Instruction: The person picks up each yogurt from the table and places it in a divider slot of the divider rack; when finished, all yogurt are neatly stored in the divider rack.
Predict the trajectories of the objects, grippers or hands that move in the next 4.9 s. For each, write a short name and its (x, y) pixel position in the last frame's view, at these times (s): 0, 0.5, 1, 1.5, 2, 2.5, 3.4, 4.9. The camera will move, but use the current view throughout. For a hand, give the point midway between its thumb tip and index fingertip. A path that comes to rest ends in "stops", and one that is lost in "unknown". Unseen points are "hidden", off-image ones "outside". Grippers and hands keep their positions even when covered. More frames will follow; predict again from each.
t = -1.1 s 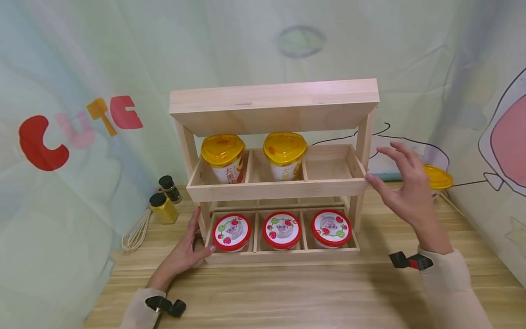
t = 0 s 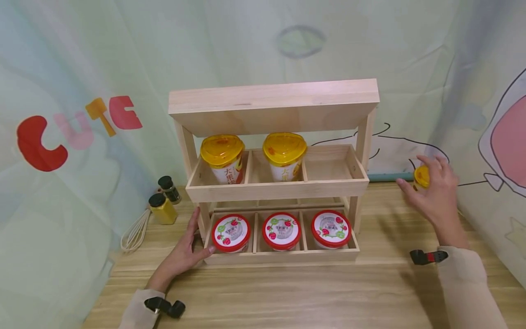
yogurt cup with yellow lid: (427, 183) (427, 183) (426, 183) (426, 183) (427, 183) (428, 183) (431, 173) (428, 147)
right hand: (396, 169) (402, 172) (402, 177) (402, 180) (406, 180) (407, 180) (410, 169) (410, 145)

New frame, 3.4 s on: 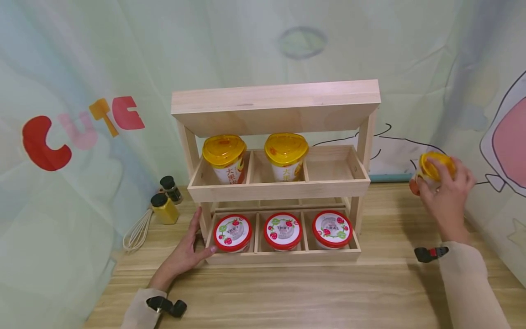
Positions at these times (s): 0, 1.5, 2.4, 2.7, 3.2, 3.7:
yogurt cup with yellow lid: (432, 174) (429, 147) (375, 147) (362, 149) (349, 151) (340, 156)
right hand: (411, 170) (411, 146) (359, 151) (346, 152) (332, 154) (322, 160)

